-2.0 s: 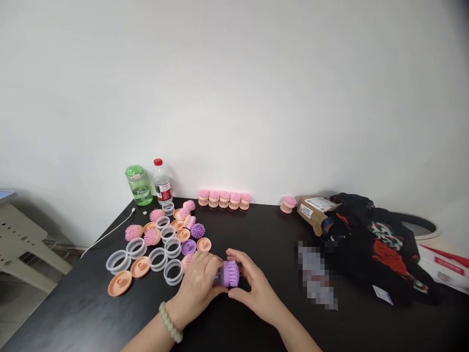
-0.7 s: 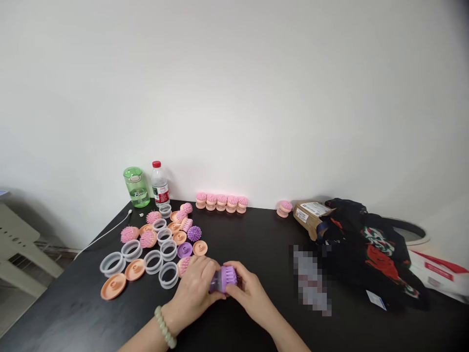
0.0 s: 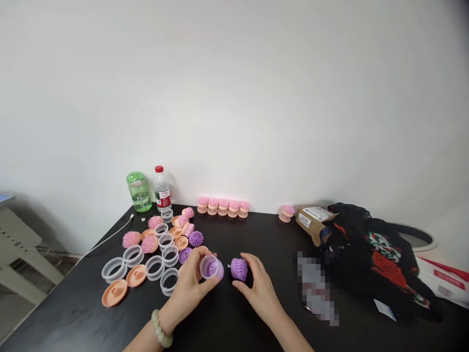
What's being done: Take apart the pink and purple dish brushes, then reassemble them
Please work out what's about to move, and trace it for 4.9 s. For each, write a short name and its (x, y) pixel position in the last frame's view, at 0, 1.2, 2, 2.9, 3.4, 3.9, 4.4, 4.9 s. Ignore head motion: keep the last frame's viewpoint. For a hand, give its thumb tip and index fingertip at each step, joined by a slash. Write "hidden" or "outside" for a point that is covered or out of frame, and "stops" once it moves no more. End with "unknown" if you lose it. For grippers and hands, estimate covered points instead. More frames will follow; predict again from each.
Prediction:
purple brush head: (239, 269) (236, 271) (217, 266) (203, 258) stops
clear plastic brush cup: (210, 267) (213, 280) (213, 289) hidden hidden hidden hidden hidden
purple brush cap: (217, 273) (258, 258) (227, 263) (217, 259) stops
pink brush head: (244, 206) (244, 206) (244, 206) (244, 206) (243, 210) (225, 280) (229, 292) (229, 284)
left hand: (220, 276)/(213, 257) (207, 288)/(222, 270) (204, 302)/(221, 268) (213, 298)/(214, 273) unknown
right hand: (239, 280)/(240, 257) (255, 262)/(257, 253) (221, 278)/(215, 253) (244, 232)/(241, 217) (241, 209)/(245, 204) (222, 290)/(224, 259) (225, 302)/(222, 277) (228, 303)/(225, 264)

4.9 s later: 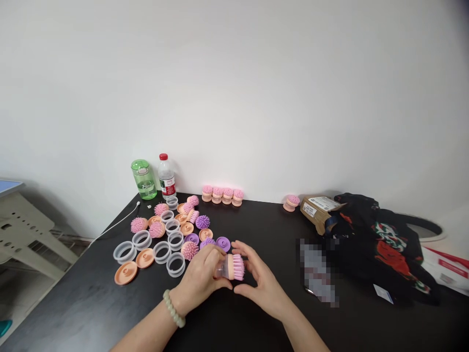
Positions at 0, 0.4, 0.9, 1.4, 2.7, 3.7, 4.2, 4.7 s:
purple brush head: (207, 244) (207, 244) (207, 244) (207, 244) (207, 244) (207, 244) (209, 240) (200, 229)
purple brush cap: (223, 244) (223, 244) (223, 244) (223, 244) (223, 244) (223, 244) (222, 239) (218, 236)
pink brush head: (236, 267) (239, 269) (237, 275) (247, 259) (229, 273) (222, 268) (217, 254) (204, 242)
clear plastic brush cup: (223, 267) (227, 271) (225, 273) (207, 248) (209, 246) (208, 279) (203, 263) (196, 260)
orange brush cap: hidden hidden hidden (208, 260) (247, 257) (234, 276) (224, 271) (214, 253)
purple brush head: (202, 222) (202, 222) (202, 222) (202, 222) (202, 222) (202, 222) (202, 222) (208, 206)
left hand: (236, 285)/(227, 265) (230, 276)/(230, 270) (229, 284)/(227, 266) (214, 262)/(214, 240) (211, 252)/(212, 236) (199, 286)/(218, 267) (201, 262)/(213, 250) (188, 251)/(199, 237)
right hand: (234, 284)/(231, 248) (233, 284)/(229, 255) (235, 281)/(227, 265) (244, 267)/(242, 251) (251, 268)/(245, 253) (224, 297)/(220, 256) (208, 290)/(214, 240) (201, 263)/(206, 228)

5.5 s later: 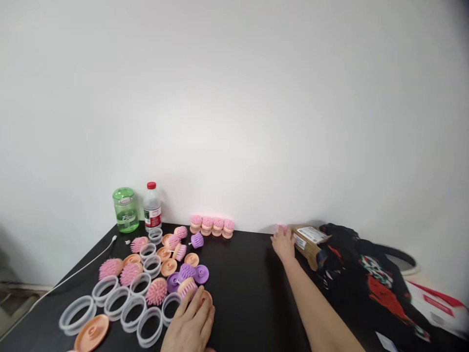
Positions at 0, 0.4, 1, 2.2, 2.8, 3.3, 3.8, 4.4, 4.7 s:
orange brush cap: (207, 298) (203, 300) (197, 303) stops
pink brush head: (284, 231) (269, 241) (209, 342) outside outside outside (212, 351) outside outside
clear plastic brush cup: hidden hidden (197, 339) outside outside (202, 348) (201, 351) outside outside
left hand: (214, 349)/(214, 307) outside/(212, 308) (207, 347)/(208, 317) outside outside outside/(206, 351) outside outside outside/(206, 351)
right hand: (271, 231)/(276, 225) (267, 240)/(269, 234) (208, 347)/(211, 306) outside/(205, 329) outside/(208, 334) outside/(211, 317) outside/(210, 316) outside/(208, 339) outside/(222, 334)

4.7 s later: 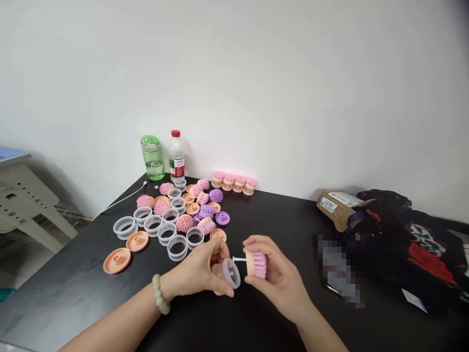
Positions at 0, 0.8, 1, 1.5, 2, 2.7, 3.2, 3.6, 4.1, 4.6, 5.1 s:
pink brush head: (256, 264) (256, 249) (256, 249) (256, 249) (256, 249) hidden hidden hidden hidden hidden hidden
clear plastic brush cup: (230, 273) (228, 258) (227, 258) (218, 245) (218, 262) (205, 248) (196, 239) stops
orange brush cap: (218, 275) (240, 260) (239, 259) (251, 251) (258, 239) (231, 239) stops
pink brush head: (250, 183) (250, 183) (250, 183) (250, 183) (250, 183) (250, 183) (248, 183) (252, 190) (239, 256) (242, 271) (242, 267)
left hand: (240, 304)/(229, 263) (239, 274)/(230, 247) (239, 276)/(229, 250) (226, 238)/(220, 242) (211, 269)/(230, 252) (213, 251)/(230, 237) (232, 282)/(238, 249) (234, 282)/(238, 252) (236, 273)/(230, 244) (238, 277)/(227, 261) (233, 269)/(232, 260)
right hand: (244, 274)/(245, 253) (240, 265)/(234, 245) (236, 265)/(231, 247) (247, 259)/(251, 246) (258, 246)/(263, 243) (234, 246)/(233, 227) (248, 190)/(255, 182) (249, 187)/(255, 183) (235, 264)/(233, 246) (233, 280)/(232, 260) (232, 283)/(233, 245)

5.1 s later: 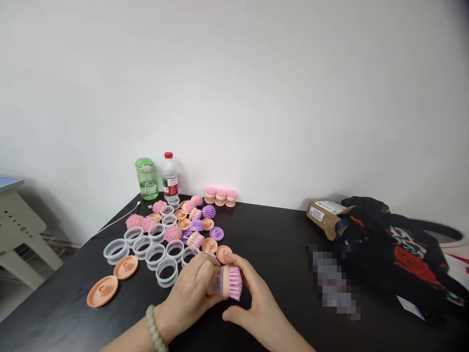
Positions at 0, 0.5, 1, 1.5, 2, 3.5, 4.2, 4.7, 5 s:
pink brush head: (232, 283) (233, 283) (234, 294) (255, 260) (252, 258) (250, 262) (221, 277) (220, 270) (217, 275)
clear plastic brush cup: (218, 282) (218, 282) (218, 287) (214, 293) (220, 278) hidden hidden (186, 283) (186, 283)
orange brush cap: hidden hidden hidden (211, 316) (233, 281) (222, 287) hidden hidden hidden
left hand: (225, 286)/(223, 277) (221, 284)/(222, 280) (227, 296)/(222, 280) (207, 322)/(223, 284) (228, 304)/(226, 265) (224, 316)/(225, 280) (235, 309)/(220, 292) (230, 282)/(227, 296) (231, 281)/(224, 295)
right hand: (225, 302)/(224, 261) (227, 298)/(224, 263) (235, 291)/(221, 284) (248, 265)/(250, 250) (234, 298)/(228, 259) (248, 272)/(247, 243) (228, 282)/(220, 263) (229, 201)/(232, 191) (229, 198)/(234, 193)

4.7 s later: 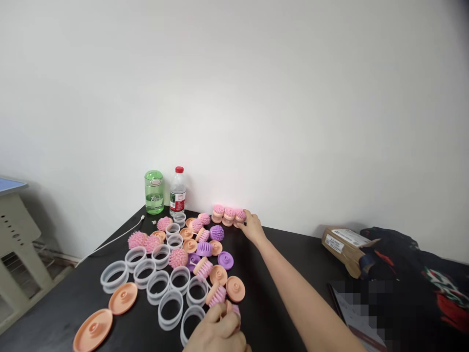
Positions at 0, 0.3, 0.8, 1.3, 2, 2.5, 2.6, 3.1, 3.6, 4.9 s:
pink brush head: (233, 310) (231, 319) (225, 342) hidden hidden hidden hidden hidden hidden hidden
pink brush head: (240, 215) (242, 219) (263, 326) outside (271, 339) (274, 339) (272, 337) (269, 341) (297, 307) (273, 314)
clear plastic brush cup: hidden hidden (243, 322) (239, 342) (239, 337) (237, 331) (239, 334) (240, 335) (236, 314) (240, 337)
orange brush cap: hidden hidden (233, 331) hidden hidden hidden hidden hidden (223, 320) outside
left hand: (246, 330)/(241, 347) (248, 329)/(238, 347) outside/(240, 313) (246, 350)/(244, 333) (242, 338)/(244, 329) (242, 334)/(242, 325) (241, 332)/(241, 322) (246, 342)/(246, 327) (236, 330)/(239, 292) outside/(247, 327)
right hand: (238, 222)/(242, 211) (238, 218)/(244, 213) (251, 319)/(249, 303) outside/(250, 331) outside/(242, 316) outside/(248, 300) outside/(244, 307) outside/(246, 308) (285, 311)/(287, 285) outside/(254, 333)

